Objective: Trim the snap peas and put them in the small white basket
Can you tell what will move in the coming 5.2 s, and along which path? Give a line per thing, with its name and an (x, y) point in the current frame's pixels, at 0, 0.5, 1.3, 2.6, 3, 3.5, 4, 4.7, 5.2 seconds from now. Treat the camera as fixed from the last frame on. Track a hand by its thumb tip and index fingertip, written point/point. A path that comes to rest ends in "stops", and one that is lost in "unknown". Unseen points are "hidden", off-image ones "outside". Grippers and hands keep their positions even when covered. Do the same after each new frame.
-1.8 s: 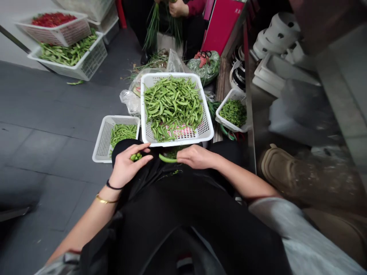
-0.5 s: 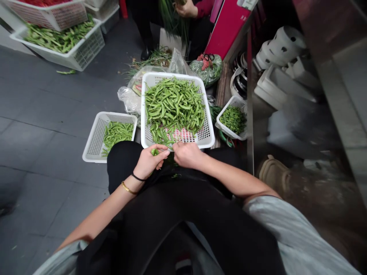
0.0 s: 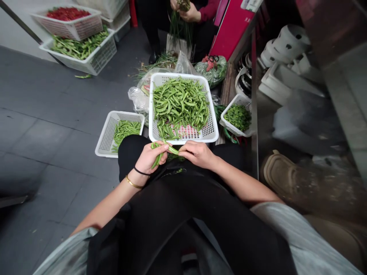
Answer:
handful of green snap peas: (156, 155) (158, 158) (150, 150) (156, 161) (161, 159) (155, 154) (164, 157) (152, 145) (163, 145)
green snap pea: (172, 150) (170, 161) (164, 151) hidden hidden hidden hidden hidden hidden
green snap pea: hidden hidden hidden (171, 165) (175, 157) (173, 149) hidden hidden hidden
left hand: (171, 145)/(170, 146) (173, 155)/(177, 155) (162, 143)/(163, 144) (171, 156)/(172, 158) (172, 150)/(173, 153) (169, 150)/(169, 147) (181, 162)/(177, 163) (159, 137)/(161, 136) (177, 145)/(173, 143)
right hand: (179, 154)/(181, 154) (188, 143)/(189, 150) (187, 150)/(183, 156) (178, 159)/(176, 156) (177, 147)/(178, 150) (179, 152)/(181, 154) (178, 160)/(180, 163) (186, 130)/(187, 130) (176, 154)/(181, 156)

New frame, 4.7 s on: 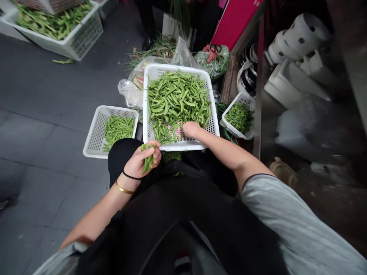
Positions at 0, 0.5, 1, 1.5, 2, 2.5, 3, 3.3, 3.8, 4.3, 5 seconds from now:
handful of green snap peas: (147, 159) (161, 158) (158, 181) (164, 174) (120, 149) hidden hidden hidden hidden hidden hidden
green snap pea: hidden (172, 161) (169, 184) (172, 187) hidden hidden hidden hidden hidden hidden hidden
green snap pea: hidden hidden hidden hidden hidden hidden (165, 152) (174, 172) (169, 164) (174, 168) hidden
left hand: (155, 150)/(158, 147) (177, 159)/(172, 154) (175, 178)/(171, 174) (179, 182)/(175, 178) (128, 140)/(129, 138) unknown
right hand: (185, 133)/(186, 132) (175, 168)/(180, 169) (188, 166)/(189, 171) (180, 176)/(183, 176) (191, 174)/(189, 171) (176, 140)/(177, 138) (168, 150)/(166, 150) (181, 164)/(181, 161) (191, 162)/(193, 161) (177, 164)/(177, 167) (175, 137)/(176, 136)

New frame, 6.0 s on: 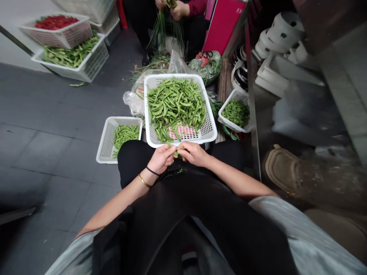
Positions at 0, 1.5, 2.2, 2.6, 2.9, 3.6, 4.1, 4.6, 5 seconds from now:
green snap pea: (175, 152) (149, 150) hidden hidden hidden hidden hidden hidden hidden
green snap pea: hidden hidden hidden (170, 153) (172, 169) hidden hidden hidden hidden
left hand: (178, 147)/(176, 151) (148, 142)/(151, 141) (159, 141)/(160, 141) (172, 150)/(170, 153) (176, 164)/(175, 167) (185, 171)/(183, 158) (167, 145)/(170, 145) (166, 146)/(176, 141) (160, 151)/(165, 151)
right hand: (178, 152)/(180, 155) (195, 156)/(198, 156) (176, 134)/(178, 134) (174, 157)/(178, 158) (185, 160)/(187, 164) (189, 162)/(193, 163) (188, 155)/(185, 156) (171, 157)/(171, 156) (197, 161)/(193, 157)

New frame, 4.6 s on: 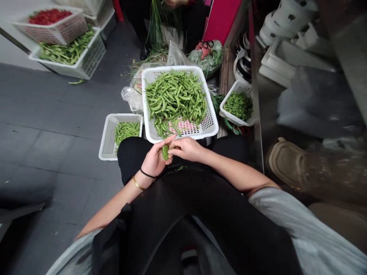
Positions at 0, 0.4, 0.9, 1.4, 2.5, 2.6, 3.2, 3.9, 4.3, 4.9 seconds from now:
handful of green snap peas: (165, 152) (158, 156) (159, 152) (160, 149) (167, 156) (167, 158) (155, 155) (163, 145) (161, 164) (164, 162)
green snap pea: hidden hidden hidden (174, 153) (176, 170) (176, 168) hidden hidden hidden hidden
green snap pea: hidden hidden hidden hidden hidden hidden hidden (174, 148) (171, 163) (174, 155)
left hand: (165, 142)/(175, 136) (159, 147)/(164, 147) (161, 144)/(163, 146) (172, 148)/(173, 144) (181, 160)/(178, 163) (182, 160)/(177, 163) (165, 144)/(163, 145) (173, 142)/(172, 145) (175, 153)/(177, 161) (175, 149)/(174, 156)
right hand: (170, 152)/(170, 151) (197, 156)/(193, 152) (175, 129)/(177, 128) (172, 149)/(176, 151) (179, 158)/(176, 156) (177, 156)/(178, 156) (183, 130)/(188, 132) (177, 148)/(179, 145) (177, 150)/(178, 153) (181, 149)/(183, 154)

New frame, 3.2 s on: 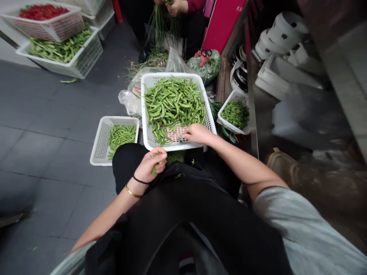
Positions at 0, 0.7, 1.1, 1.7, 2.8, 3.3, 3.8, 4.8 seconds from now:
handful of green snap peas: (154, 166) (163, 155) (161, 177) (164, 174) (157, 166) (167, 170) (147, 158) (159, 153)
green snap pea: hidden (173, 158) (172, 175) (175, 167) hidden hidden hidden hidden
green snap pea: hidden hidden hidden hidden (174, 163) (180, 163) (182, 163) (167, 159)
left hand: (166, 155)/(163, 156) (173, 152)/(171, 154) (176, 165)/(178, 173) (176, 161)/(174, 167) (172, 165)/(171, 164) (177, 158)/(177, 166) (160, 148)/(160, 148) (169, 155)/(171, 152)
right hand: (182, 139)/(187, 141) (177, 157)/(178, 154) (178, 162)/(179, 165) (182, 160)/(183, 164) (179, 164)/(182, 167) (175, 155)/(176, 159) (180, 154)/(181, 158) (170, 152)/(172, 155)

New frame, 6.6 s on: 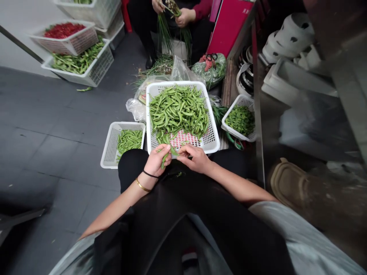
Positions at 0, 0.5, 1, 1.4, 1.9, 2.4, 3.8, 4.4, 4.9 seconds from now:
handful of green snap peas: (163, 159) (161, 166) (167, 170) (153, 157) (172, 163) (149, 166) (164, 165) (151, 155) (160, 155)
green snap pea: (174, 152) (172, 165) hidden hidden hidden hidden hidden hidden hidden
left hand: (173, 147)/(169, 151) (174, 159)/(174, 162) (180, 174)/(177, 176) (157, 145)/(159, 147) (183, 172)/(183, 169) (156, 156)/(159, 156) (179, 162)/(180, 160) (157, 146)/(155, 145) (171, 151)/(171, 147)
right hand: (179, 156)/(181, 157) (193, 147)/(195, 151) (178, 169)/(182, 172) (185, 149)/(185, 152) (181, 151)/(180, 156) (188, 148)/(189, 146) (183, 159)/(181, 155) (183, 145)/(180, 142) (177, 150)/(180, 152)

